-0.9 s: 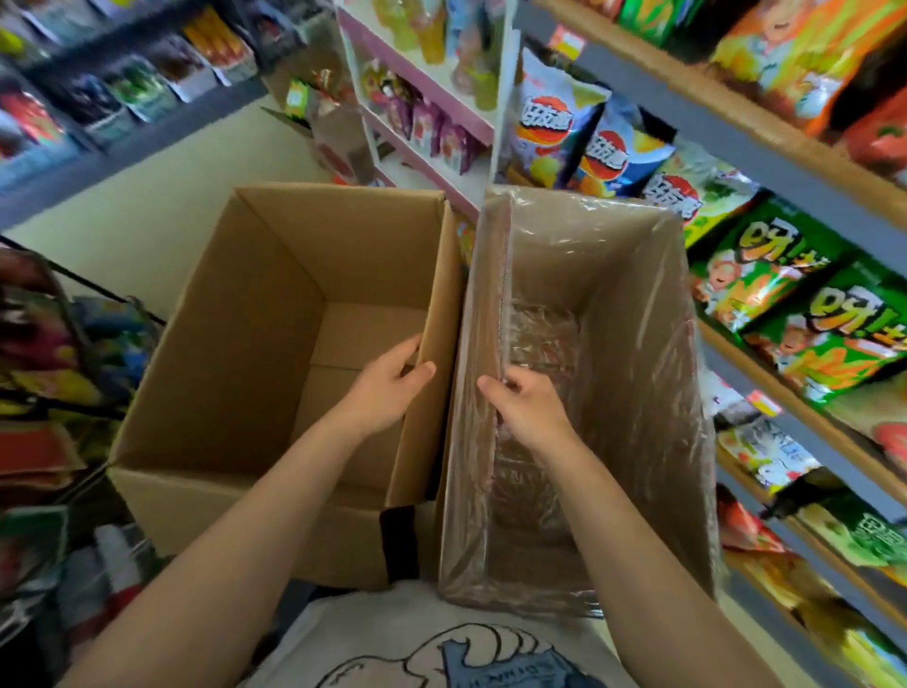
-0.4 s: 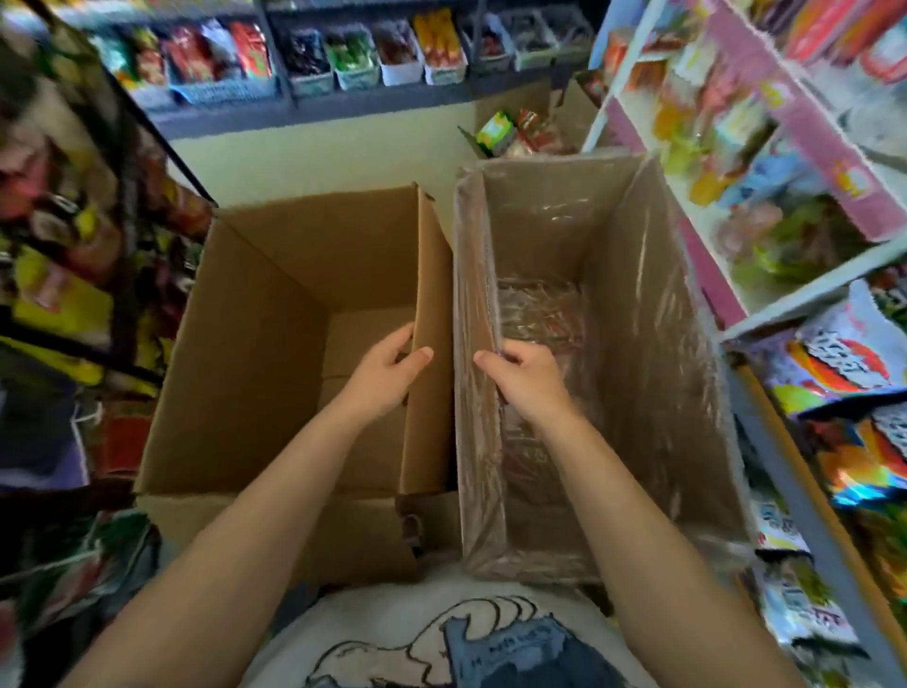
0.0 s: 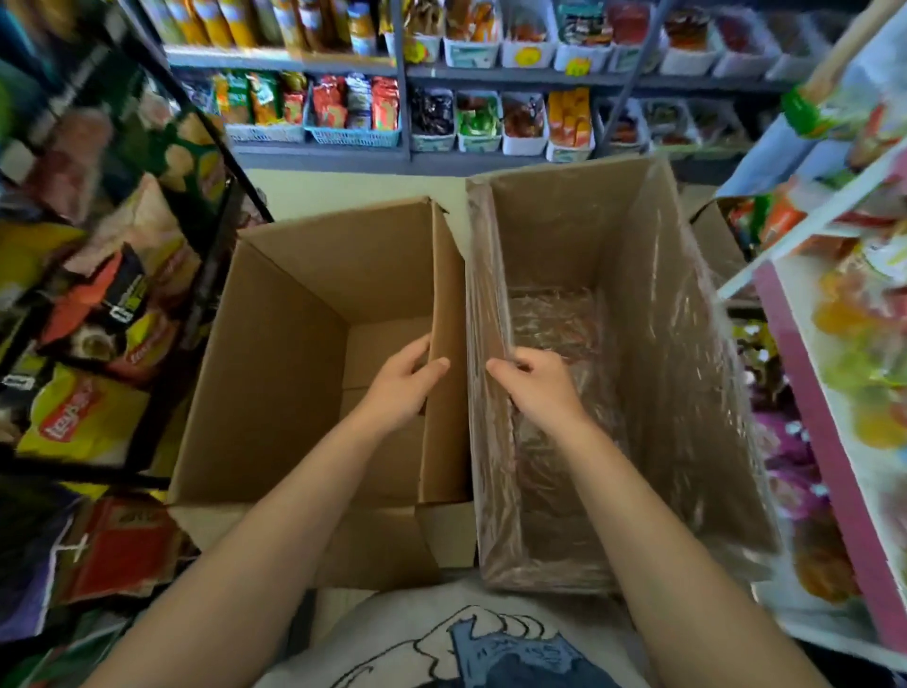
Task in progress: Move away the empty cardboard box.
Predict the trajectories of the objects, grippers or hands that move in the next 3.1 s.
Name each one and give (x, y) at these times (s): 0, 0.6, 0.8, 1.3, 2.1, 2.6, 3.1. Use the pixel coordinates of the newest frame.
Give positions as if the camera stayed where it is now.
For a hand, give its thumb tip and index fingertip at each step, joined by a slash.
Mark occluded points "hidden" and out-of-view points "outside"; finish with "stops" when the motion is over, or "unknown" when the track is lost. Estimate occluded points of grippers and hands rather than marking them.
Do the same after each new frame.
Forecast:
plain brown cardboard box: (337, 376) (376, 110) (350, 55) outside outside outside outside
plastic-lined cardboard box: (607, 372) (543, 48) outside outside outside outside outside
left hand: (448, 355)/(450, 330) (441, 91)/(437, 79) (408, 37)/(405, 26) outside outside outside outside
right hand: (488, 357)/(488, 377) (462, 72)/(470, 98) (432, 19)/(448, 41) outside outside outside outside

